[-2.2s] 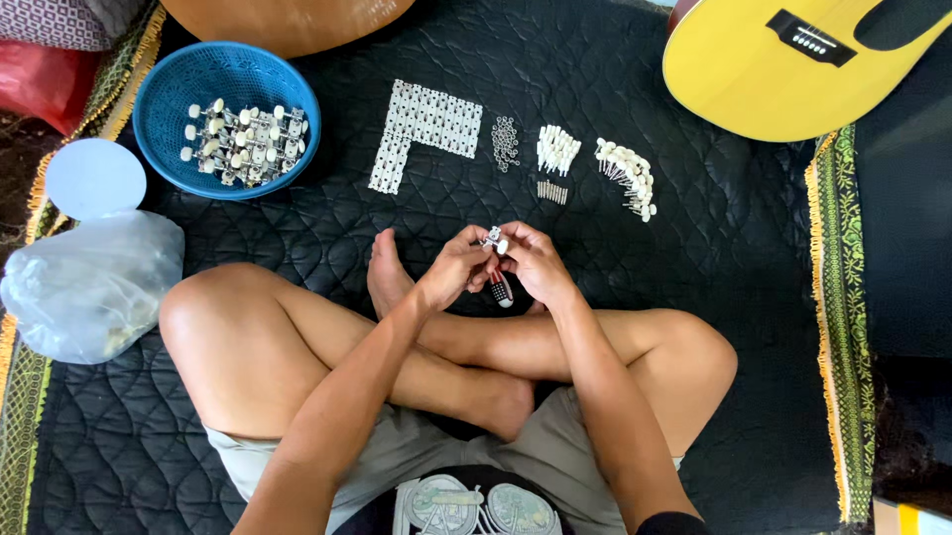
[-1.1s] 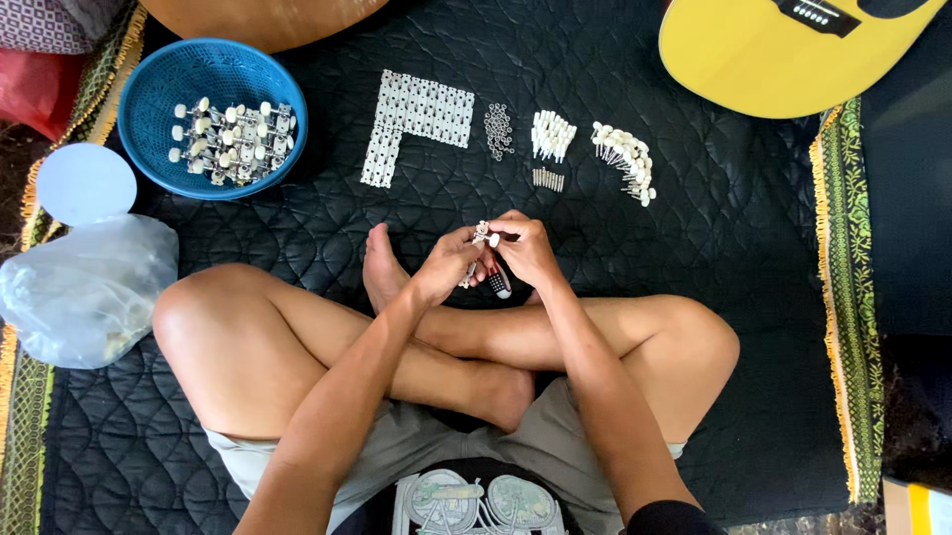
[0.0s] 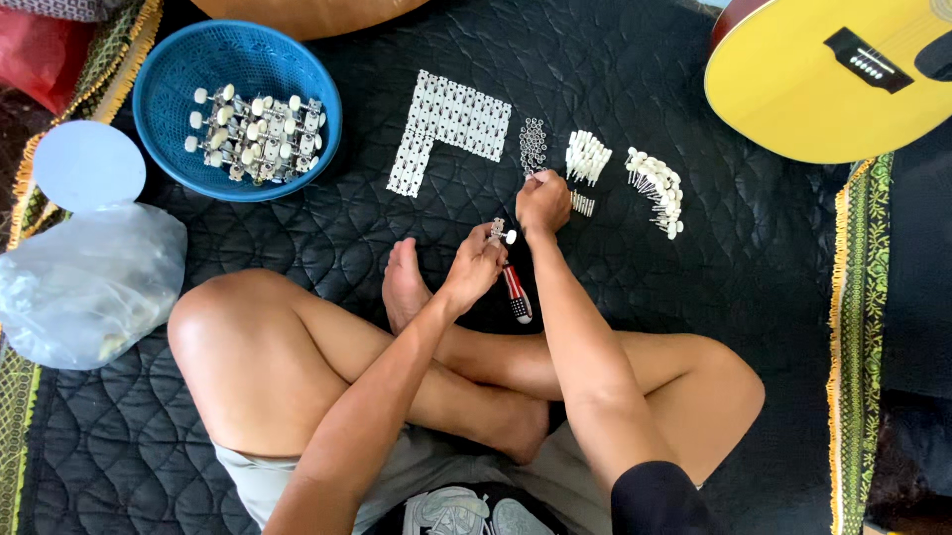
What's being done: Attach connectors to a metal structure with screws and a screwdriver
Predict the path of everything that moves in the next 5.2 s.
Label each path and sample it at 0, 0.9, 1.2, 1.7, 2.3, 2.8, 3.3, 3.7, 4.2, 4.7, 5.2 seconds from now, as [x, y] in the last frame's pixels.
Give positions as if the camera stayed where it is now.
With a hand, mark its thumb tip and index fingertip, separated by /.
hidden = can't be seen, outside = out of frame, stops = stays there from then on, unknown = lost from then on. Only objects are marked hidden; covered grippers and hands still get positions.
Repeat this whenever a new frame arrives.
metal guitar tuning peg with white knob: [500, 232] [504, 252] [506, 252] [506, 252] [506, 251] [505, 252] [505, 253] [500, 256] stops
small metal screw: [530, 174] [513, 255] stops
left hand: [495, 240]/[502, 229] [500, 257]/[503, 238] [500, 258]/[504, 239] [499, 260]/[502, 234] [499, 261]/[500, 235] [500, 260]/[499, 238] [503, 261]/[504, 243] [497, 261]/[503, 251] stops
right hand: [531, 178]/[532, 179] [519, 254]/[519, 249] [515, 253]/[514, 248] [514, 252]/[514, 247] [515, 253]/[516, 249] [515, 251]/[515, 250] stops

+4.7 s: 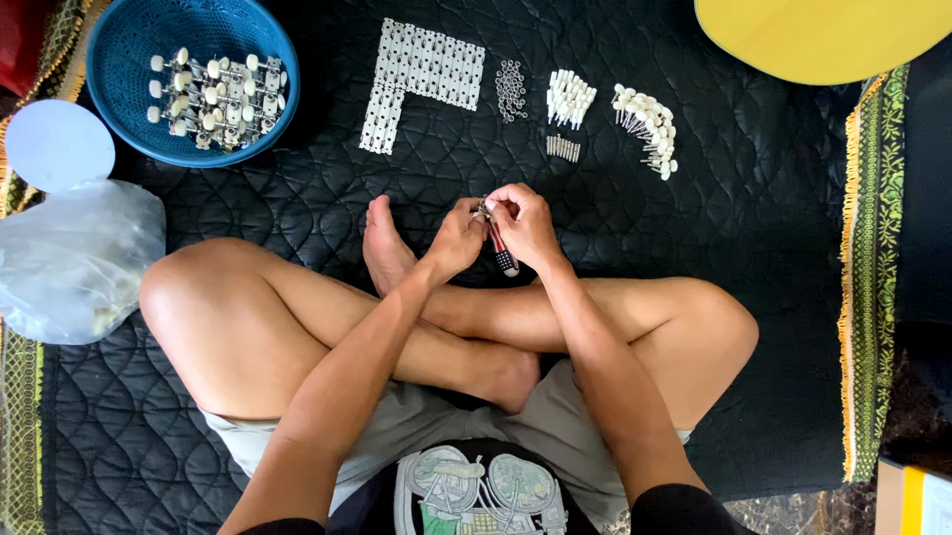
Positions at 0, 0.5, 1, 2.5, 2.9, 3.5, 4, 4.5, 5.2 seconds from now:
metal guitar tuning peg with white knob: [480, 211] [481, 212] [480, 212] [468, 196] [469, 198] [469, 198] [466, 195] [463, 196] [458, 190]
screwdriver with stars-and-stripes handle: [501, 247] [501, 247] [501, 247] [509, 213] [503, 216] [502, 215] [496, 215] [492, 210] [500, 213]
left hand: [476, 214]/[485, 207] [477, 216]/[484, 205] [478, 216]/[486, 205] [457, 204]/[461, 190] [459, 205]/[462, 191] [458, 205]/[460, 190] [459, 204]/[455, 182] [457, 206]/[451, 181] [456, 206]/[443, 172]
right hand: [489, 202]/[487, 201] [489, 204]/[487, 204] [487, 204]/[486, 204] [511, 227]/[509, 204] [502, 229]/[501, 207] stops

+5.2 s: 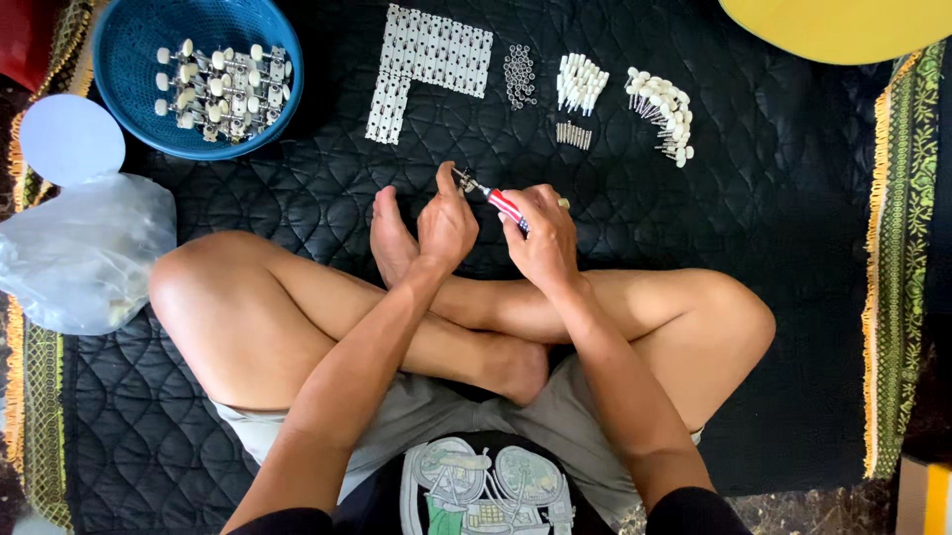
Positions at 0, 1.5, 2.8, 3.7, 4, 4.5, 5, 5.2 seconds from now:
left hand: [461, 197]/[449, 162] [455, 192]/[437, 157] stops
right hand: [505, 217]/[502, 194] [504, 213]/[514, 194] [508, 206]/[509, 186] [505, 210]/[524, 185] [519, 196]/[514, 189] [519, 194]/[506, 196] [530, 186]/[526, 184] [522, 189]/[526, 182]

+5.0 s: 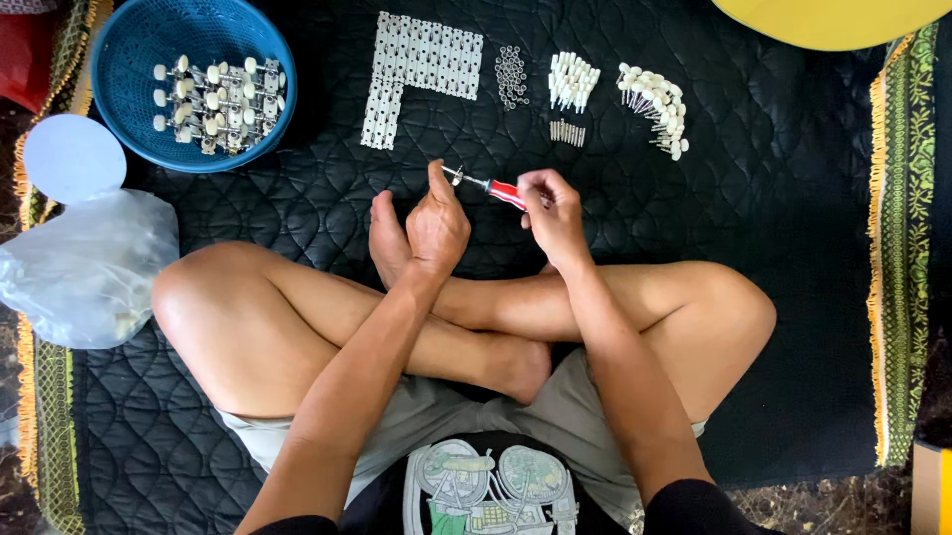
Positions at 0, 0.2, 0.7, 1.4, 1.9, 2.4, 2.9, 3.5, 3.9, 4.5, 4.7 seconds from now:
left hand: [447, 191]/[432, 159] [445, 189]/[426, 159] [446, 188]/[426, 156] [412, 203]/[399, 181] [442, 185]/[424, 154] [447, 184]/[428, 152] [444, 189]/[424, 157] [444, 189]/[424, 158] stops

